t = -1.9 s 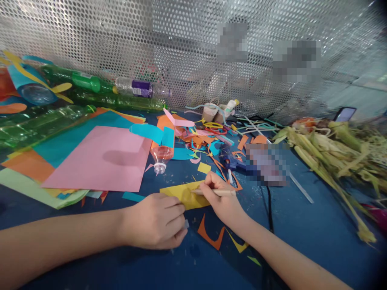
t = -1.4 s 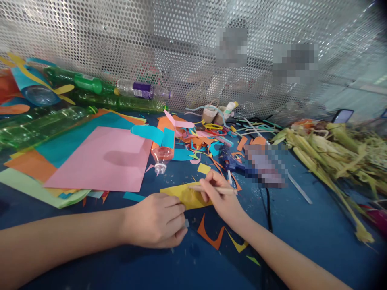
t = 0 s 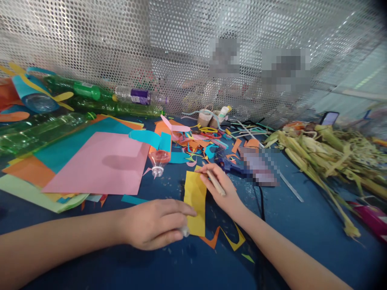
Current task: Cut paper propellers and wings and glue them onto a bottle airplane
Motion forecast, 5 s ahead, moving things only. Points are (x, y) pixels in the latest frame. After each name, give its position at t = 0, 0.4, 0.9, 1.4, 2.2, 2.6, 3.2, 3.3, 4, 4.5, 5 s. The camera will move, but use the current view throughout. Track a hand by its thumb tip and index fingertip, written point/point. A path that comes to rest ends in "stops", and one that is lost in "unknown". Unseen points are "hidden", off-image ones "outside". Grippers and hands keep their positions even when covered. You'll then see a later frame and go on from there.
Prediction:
yellow paper rectangle: (195, 202) (197, 213) stops
beige pen: (215, 182) (223, 183) (215, 193) (212, 194) (212, 194) (212, 194) (211, 194) (211, 194) (207, 196) (206, 192) (212, 190)
clear pen cap: (185, 232) (187, 218) (186, 219) (185, 217) stops
left hand: (181, 232)/(187, 229) (184, 223)/(190, 217) (184, 222)/(188, 218) (182, 221)/(186, 219) stops
right hand: (202, 176)/(201, 173) (213, 177)/(208, 181) (197, 186)/(206, 192) (194, 191)/(204, 196) (195, 191)/(205, 195) (194, 191)/(204, 197) (194, 191)/(204, 196) (194, 191)/(204, 196) (190, 191)/(197, 195) (191, 184)/(198, 189) (195, 181)/(204, 186)

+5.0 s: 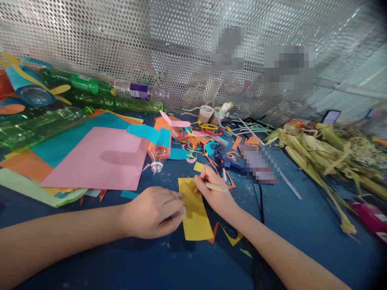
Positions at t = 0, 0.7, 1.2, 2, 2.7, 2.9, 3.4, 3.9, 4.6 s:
yellow paper rectangle: (195, 209) (194, 211) (194, 210) (191, 194) (193, 196) (191, 200) (193, 198) (196, 198) (196, 200)
beige pen: (212, 186) (215, 187) (217, 189) (229, 180) (219, 188) (215, 184) (215, 181) (215, 184) (212, 184)
clear pen cap: (183, 211) (184, 211) (183, 210) (183, 209) (182, 198) (183, 199) (184, 202) (186, 205) (186, 206)
left hand: (182, 215)/(186, 213) (183, 215)/(187, 213) (182, 215)/(186, 213) (182, 212)/(183, 212) (179, 200)/(183, 200) (179, 201)/(184, 203) (177, 205)/(188, 206) (183, 207)/(188, 205) (183, 209)/(186, 206)
right hand: (195, 177)/(203, 183) (200, 180)/(208, 186) (200, 185)/(208, 190) (215, 166)/(210, 171) (205, 182)/(202, 176) (204, 178)/(204, 170) (204, 178)/(206, 167) (201, 178)/(207, 183) (198, 179)/(205, 186)

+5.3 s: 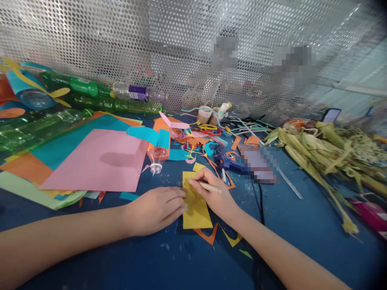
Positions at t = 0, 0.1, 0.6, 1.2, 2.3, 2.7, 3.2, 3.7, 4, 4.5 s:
beige pen: (207, 186) (207, 185) (208, 183) (212, 184) (222, 185) (219, 183) (210, 183) (206, 187) (204, 188) (201, 185)
clear pen cap: (185, 207) (185, 207) (185, 207) (185, 206) (184, 207) (183, 202) (180, 185) stops
left hand: (183, 210)/(186, 206) (183, 210)/(186, 207) (182, 210)/(186, 208) (181, 211)/(185, 208) (182, 210)/(187, 208) (181, 203)/(185, 203) (177, 187)/(181, 187) stops
right hand: (192, 181)/(197, 184) (193, 180)/(198, 183) (195, 177)/(200, 180) (200, 177)/(206, 182) (207, 179)/(215, 187) (212, 171)/(211, 180) (216, 169)/(211, 181) (210, 173)/(214, 184) (206, 174)/(212, 184) (208, 171)/(205, 182)

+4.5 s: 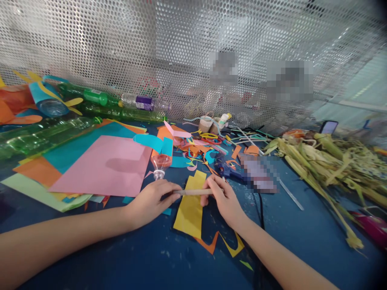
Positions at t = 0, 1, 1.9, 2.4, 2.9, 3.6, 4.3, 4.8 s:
yellow paper rectangle: (190, 208) (190, 208) (190, 208) (192, 211) (181, 205) (180, 206) (180, 201) (185, 178)
beige pen: (202, 192) (218, 170) (202, 170) (199, 171) (198, 173) (198, 173) (198, 173) hidden
red and yellow scissors: (206, 139) (206, 139) (206, 139) (206, 139) (206, 139) (206, 139) (216, 138) (216, 172)
left hand: (178, 195)/(183, 193) (180, 200)/(188, 188) (180, 215)/(190, 190) (181, 222)/(194, 197) (177, 193)/(184, 189) (177, 194)/(186, 190) (176, 191)/(183, 188) (178, 171)/(176, 152)
right hand: (209, 178)/(206, 190) (215, 173)/(211, 171) (209, 181)/(204, 176) (208, 181)/(200, 176) (208, 172)/(201, 169) (204, 139)/(204, 135) (209, 146)/(213, 141) (218, 154)/(191, 167)

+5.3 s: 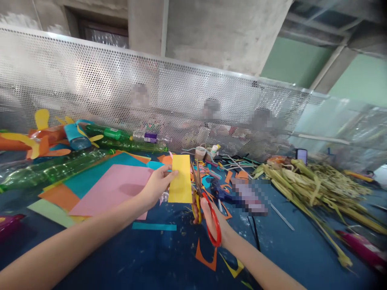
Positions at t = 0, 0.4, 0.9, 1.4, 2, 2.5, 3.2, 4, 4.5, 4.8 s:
yellow paper rectangle: (181, 179) (182, 179) (180, 179) (179, 177) (180, 177) (179, 178) (180, 177) (179, 179) (185, 186) (187, 186)
left hand: (180, 171)/(180, 172) (181, 172)/(182, 170) (180, 171)/(181, 171) (177, 170)/(177, 173) (177, 170)/(177, 170) (178, 170)/(177, 170) (178, 169)/(176, 169) (182, 172)/(179, 171) (186, 178)/(185, 176) (186, 179)/(186, 174)
right hand: (200, 196)/(192, 204) (195, 204)/(195, 215) (193, 205)/(193, 210) (192, 208)/(192, 210) (193, 209)/(203, 218) (193, 210)/(205, 216) (193, 208)/(206, 218) (194, 209)/(195, 216) unknown

